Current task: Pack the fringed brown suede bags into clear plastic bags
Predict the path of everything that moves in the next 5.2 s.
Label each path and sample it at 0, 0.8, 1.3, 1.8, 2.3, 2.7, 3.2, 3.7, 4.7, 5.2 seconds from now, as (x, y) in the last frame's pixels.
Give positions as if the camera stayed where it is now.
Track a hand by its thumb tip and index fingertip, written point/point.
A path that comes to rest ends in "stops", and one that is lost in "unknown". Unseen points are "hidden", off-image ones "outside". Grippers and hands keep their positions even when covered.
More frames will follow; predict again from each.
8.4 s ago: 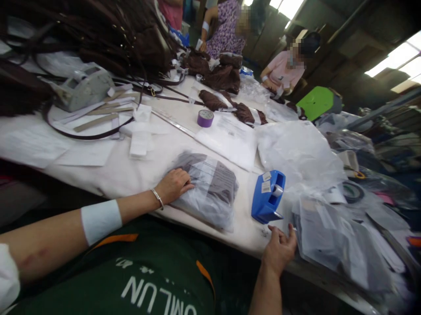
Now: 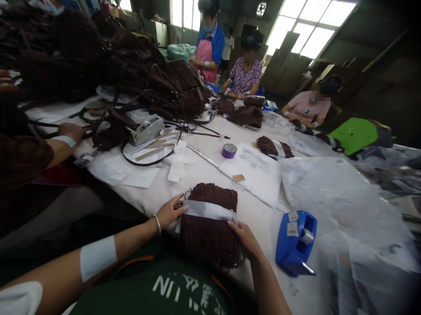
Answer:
fringed brown suede bag with paper band and tags: (209, 223) (217, 205) (215, 206) (216, 214) (214, 212) (212, 211) (215, 214) (220, 213) (209, 207) (212, 209)
left hand: (188, 207)/(185, 195) (215, 237)/(229, 231) (223, 233)/(233, 232) (207, 203)/(212, 199) (205, 194)/(206, 194) (202, 179)/(203, 179) (220, 251)/(227, 238) (221, 246)/(220, 242) (231, 190)/(233, 188) unknown
right hand: (230, 223)/(225, 226) (261, 262)/(245, 259) (251, 231)/(247, 228) (222, 240)/(229, 221) (226, 251)/(232, 217) (228, 248)/(234, 213) (248, 213)/(248, 211) (248, 203)/(245, 204) (212, 227)/(213, 209) unknown

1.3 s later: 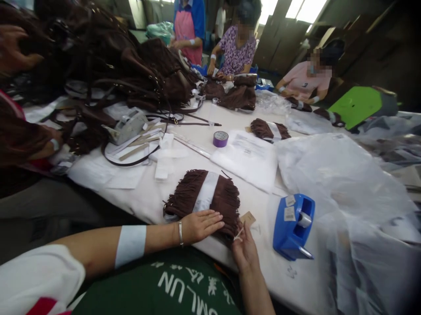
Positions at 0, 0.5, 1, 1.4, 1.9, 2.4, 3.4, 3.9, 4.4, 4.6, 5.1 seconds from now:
fringed brown suede bag with paper band and tags: (204, 201) (201, 207) (197, 200) (193, 198) (200, 201) (207, 205) (191, 199) (199, 197) (207, 195) (209, 194) (206, 200)
left hand: (213, 228)/(224, 226) (193, 200)/(198, 195) (194, 189)/(195, 188) (190, 173)/(191, 174) (211, 247)/(218, 233) (215, 239)/(214, 236) (221, 181)/(224, 179) unknown
right hand: (244, 222)/(240, 219) (215, 234)/(222, 213) (219, 245)/(224, 209) (221, 242)/(225, 205) (239, 204)/(240, 201) (240, 193)/(238, 193) (203, 222)/(203, 204) unknown

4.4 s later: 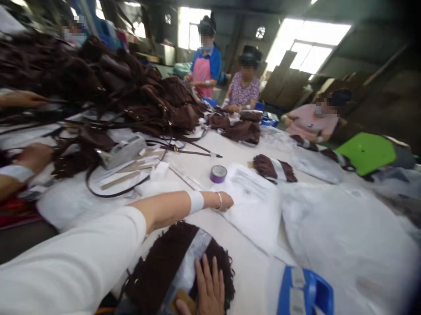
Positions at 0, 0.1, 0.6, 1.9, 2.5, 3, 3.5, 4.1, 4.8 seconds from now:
clear plastic bag with barcode: (250, 201) (250, 201) (250, 201) (248, 201) (251, 201) (251, 201) (252, 201) (253, 197) (236, 208)
left hand: (230, 213)/(229, 210) (227, 211)/(227, 209) (230, 213)/(230, 208) (233, 209)/(221, 208) (224, 206)/(222, 208) (224, 206)/(224, 206) (233, 204)/(232, 205) (242, 196)/(236, 196) (194, 196)/(198, 187)

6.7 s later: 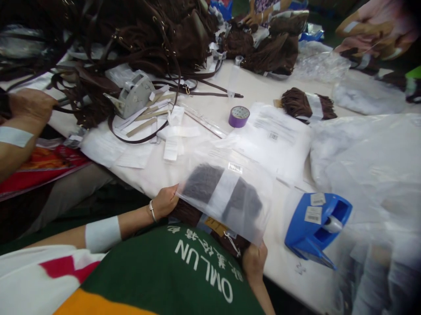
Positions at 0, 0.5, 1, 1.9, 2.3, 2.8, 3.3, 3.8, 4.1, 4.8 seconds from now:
fringed brown suede bag with paper band and tags: (218, 203) (214, 212) (215, 214) (236, 190) (238, 184) (236, 186) stops
clear plastic bag with barcode: (224, 186) (216, 204) (213, 214) (231, 197) (233, 194) (233, 199) (228, 199) (228, 192) (228, 198) (230, 197)
left hand: (184, 188)/(190, 188) (176, 205)/(183, 206) (168, 230)/(171, 231) (197, 214)/(208, 211) (208, 207)/(219, 202) (192, 216)/(211, 217) (173, 215)/(199, 221) (182, 197)/(183, 192) (195, 202)/(188, 207) unknown
right hand: (256, 234)/(245, 230) (253, 247)/(248, 234) (244, 277)/(240, 266) (242, 269)/(237, 254) (232, 226)/(226, 210) unknown

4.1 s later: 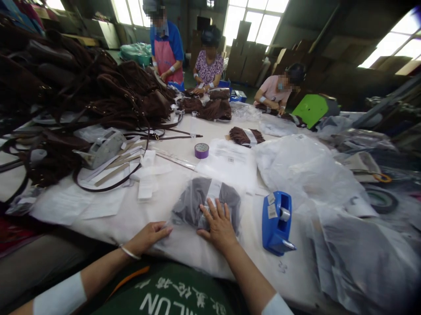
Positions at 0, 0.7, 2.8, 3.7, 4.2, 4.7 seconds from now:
clear plastic bag with barcode: (205, 217) (204, 214) (209, 212) (207, 209) stops
small piece of white tissue paper: hidden hidden (237, 218) (219, 225) (207, 271) (206, 191)
right hand: (199, 231)/(202, 206) (189, 276)/(180, 259) (249, 211)/(248, 218) (229, 223)/(229, 220) (203, 247)/(200, 250) (200, 205)/(206, 193)

